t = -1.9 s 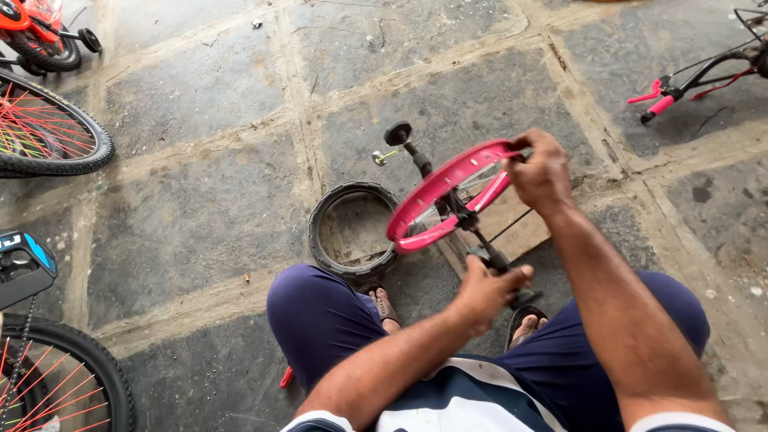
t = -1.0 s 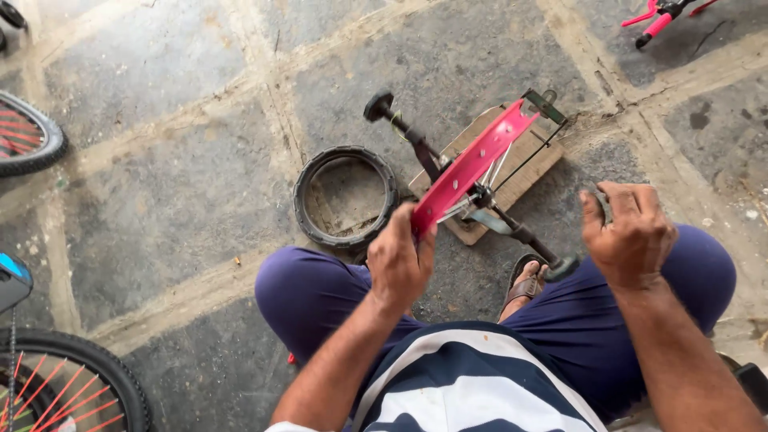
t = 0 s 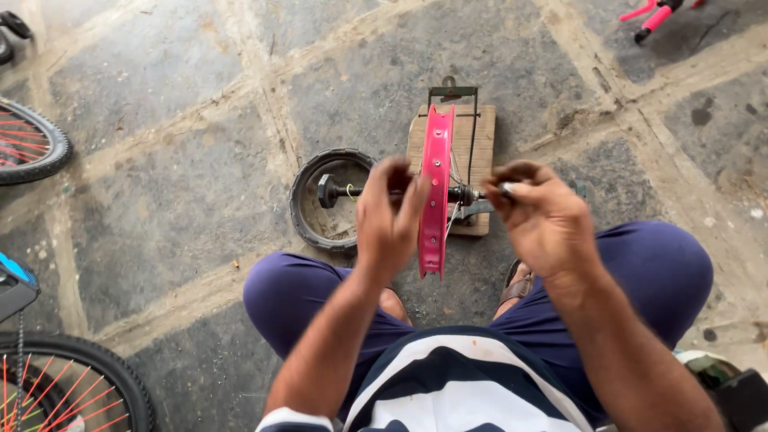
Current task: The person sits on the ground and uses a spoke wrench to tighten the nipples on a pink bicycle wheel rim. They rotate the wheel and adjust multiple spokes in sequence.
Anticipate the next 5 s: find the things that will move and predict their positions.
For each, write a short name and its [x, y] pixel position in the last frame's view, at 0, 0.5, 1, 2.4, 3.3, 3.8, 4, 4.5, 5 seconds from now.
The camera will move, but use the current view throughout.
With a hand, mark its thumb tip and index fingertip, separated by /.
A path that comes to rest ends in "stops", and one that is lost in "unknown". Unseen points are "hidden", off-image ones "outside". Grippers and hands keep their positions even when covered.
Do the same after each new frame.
pink bicycle wheel rim: [436, 191] [445, 183] [447, 183] [441, 193] [444, 177] stops
round metal spoke wrench: [508, 188] [478, 171] [468, 183] [456, 199] hidden hidden hidden hidden hidden
left hand: [421, 187]/[409, 173] [431, 192]/[423, 177] [432, 175]/[424, 161] [435, 185]/[424, 170] [479, 213]/[423, 157] [479, 209]/[411, 154] stops
right hand: [525, 174]/[520, 170] [498, 165]/[483, 169] [456, 201]/[469, 181] [463, 190]/[449, 181] [450, 204]/[435, 174] [452, 201]/[438, 177] [473, 189]/[465, 177] [444, 201]/[438, 169] [438, 199]/[438, 176]

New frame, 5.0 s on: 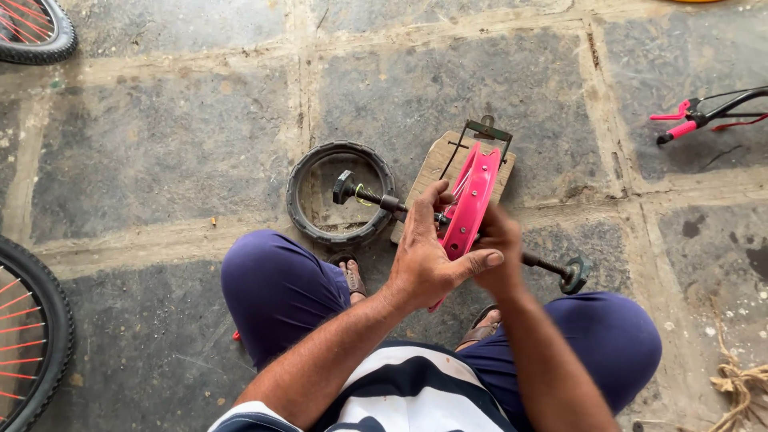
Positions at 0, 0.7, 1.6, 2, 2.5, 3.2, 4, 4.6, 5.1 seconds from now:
left hand: [497, 263]/[440, 181] [496, 259]/[439, 177] [497, 259]/[436, 178] [496, 261]/[437, 179] [498, 258]/[440, 178] [498, 259]/[438, 181] [497, 265]/[439, 185] [501, 250]/[459, 164] [482, 252]/[473, 196]
right hand: [451, 232]/[458, 210] [494, 246]/[465, 211] [488, 249]/[459, 208] [477, 247]/[475, 226] [485, 244]/[463, 205] [440, 235]/[450, 203] [445, 238]/[454, 208] [480, 241]/[466, 217] [492, 229]/[491, 210]

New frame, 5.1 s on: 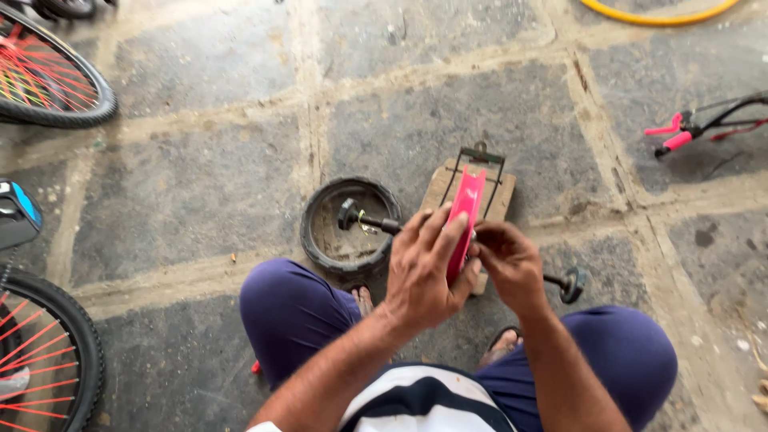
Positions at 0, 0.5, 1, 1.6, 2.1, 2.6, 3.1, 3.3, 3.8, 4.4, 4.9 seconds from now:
left hand: [473, 264]/[460, 211] [473, 281]/[456, 232] [472, 285]/[455, 240] [474, 286]/[454, 238] [475, 292]/[452, 243] [475, 291]/[452, 240] [477, 295]/[453, 243] [478, 295]/[453, 244] [476, 294]/[452, 243] [470, 300]/[413, 241] [471, 298]/[416, 240]
right hand: [487, 244]/[484, 227] [488, 228]/[468, 221] [488, 232]/[470, 228] [454, 251]/[446, 233] [480, 237]/[464, 224] [472, 252]/[462, 230] [472, 256]/[467, 234] [451, 249]/[453, 224] [468, 256]/[462, 229] [471, 268]/[467, 244] [477, 262]/[472, 241]

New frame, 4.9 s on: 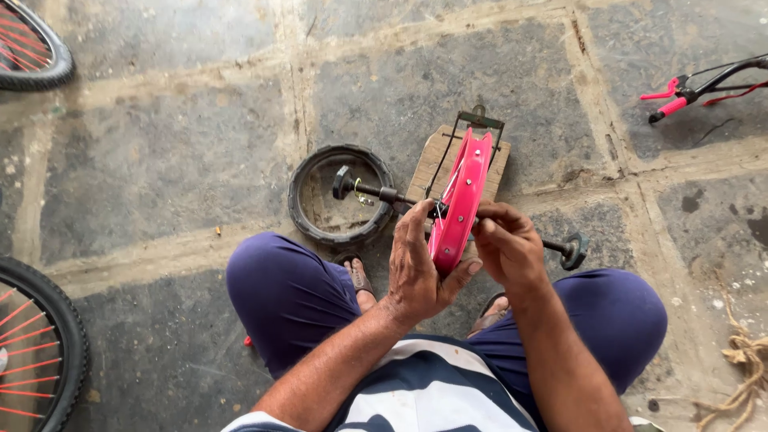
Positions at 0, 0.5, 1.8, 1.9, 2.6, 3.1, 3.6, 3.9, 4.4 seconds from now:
left hand: [476, 267]/[420, 208] [478, 266]/[419, 206] [477, 266]/[420, 209] [479, 265]/[423, 208] [476, 265]/[424, 206] [480, 262]/[428, 192] [488, 247]/[464, 196] [482, 252]/[461, 205] [483, 251]/[462, 203]
right hand: [481, 231]/[475, 209] [488, 227]/[482, 209] [460, 231]/[447, 211] [471, 234]/[456, 205] [447, 233]/[446, 211] [468, 242]/[466, 222] [479, 219]/[477, 202] [487, 209]/[470, 198] [479, 224]/[475, 202]

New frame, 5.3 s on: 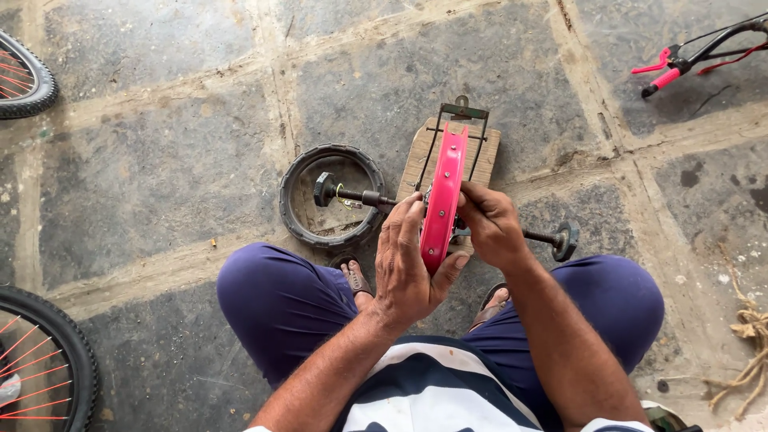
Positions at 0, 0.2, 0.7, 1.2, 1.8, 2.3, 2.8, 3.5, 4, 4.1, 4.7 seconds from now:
pink bicycle wheel rim: [443, 199] [445, 197] [446, 196] [445, 197] [443, 199] [444, 198] [445, 196] [444, 196] [440, 206] [439, 205] [429, 214]
left hand: [465, 258]/[422, 205] [464, 255]/[438, 210] [465, 256]/[441, 211] [466, 256]/[439, 211] [465, 254]/[439, 210] [465, 256]/[440, 212] [464, 256]/[439, 214] [466, 258]/[433, 209] [419, 214]/[427, 178] [419, 210]/[430, 180] [426, 216]/[438, 207]
right hand: [459, 200]/[442, 190] [469, 209]/[453, 194] [464, 222]/[459, 204] [457, 219]/[456, 203] [437, 224]/[440, 197] [461, 219]/[449, 199] [458, 203]/[443, 193] [452, 218]/[439, 200] [447, 210]/[456, 189] [448, 214]/[460, 191] [610, 160]/[619, 151]

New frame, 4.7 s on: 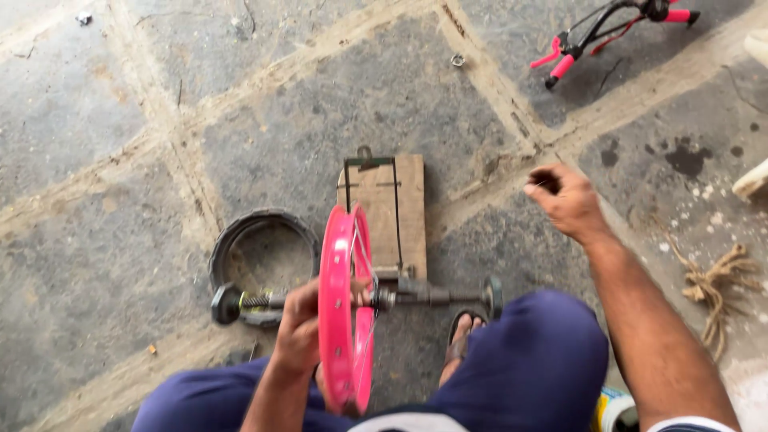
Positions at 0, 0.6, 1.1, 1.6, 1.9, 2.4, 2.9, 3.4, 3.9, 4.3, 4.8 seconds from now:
pink bicycle wheel rim: [346, 307] hidden hidden [353, 227] [348, 269] [348, 307] [354, 309] [353, 305] [354, 301] [351, 303] [350, 288]
round metal spoke wrench: [457, 60] [457, 60] [453, 60] [448, 152] [498, 199] [389, 288] [391, 277] [364, 284] [364, 272] hidden hidden
right hand: [522, 183]/[528, 170] [438, 113]/[445, 73] [433, 110]/[436, 55] [438, 150]/[435, 136] [474, 198]/[483, 198] [389, 322]/[397, 297] [382, 306]/[392, 285] [373, 308]/[370, 288] [362, 280]/[343, 269] [369, 304]/[364, 275] [380, 290]/[354, 261]

